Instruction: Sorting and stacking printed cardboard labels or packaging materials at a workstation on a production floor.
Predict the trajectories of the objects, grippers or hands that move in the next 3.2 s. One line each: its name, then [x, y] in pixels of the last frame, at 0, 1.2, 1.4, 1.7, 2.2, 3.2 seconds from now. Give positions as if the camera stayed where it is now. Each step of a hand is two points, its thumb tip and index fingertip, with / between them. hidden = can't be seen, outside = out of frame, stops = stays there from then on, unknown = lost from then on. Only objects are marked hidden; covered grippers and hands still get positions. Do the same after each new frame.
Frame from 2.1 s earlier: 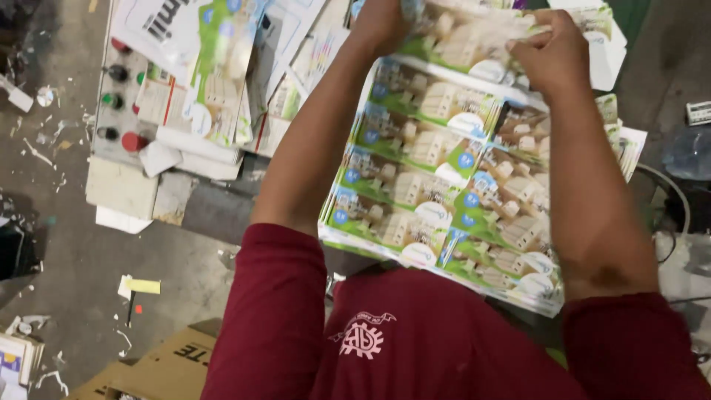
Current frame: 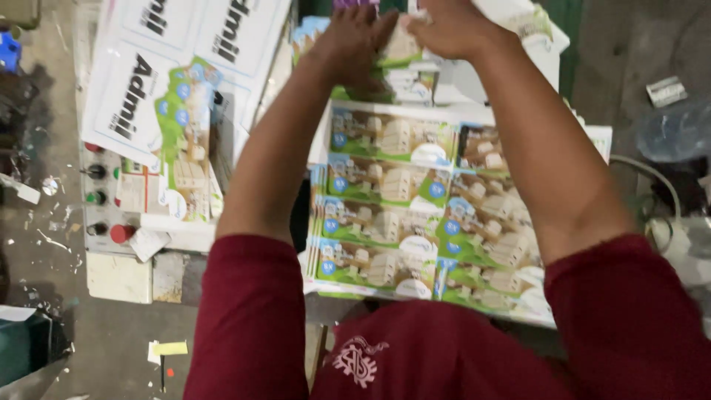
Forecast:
bundle of green and beige printed labels: [398, 44] [397, 50] [394, 62] [394, 20] [392, 7] [415, 2]
left hand: [379, 94]/[394, 5] [363, 82]/[373, 46] [362, 85]/[372, 39] [379, 56]/outside [379, 48]/outside [372, 38]/outside
right hand: [397, 30]/outside [413, 82]/[412, 30] [408, 88]/[404, 26] [412, 54]/outside [411, 38]/outside [448, 32]/outside

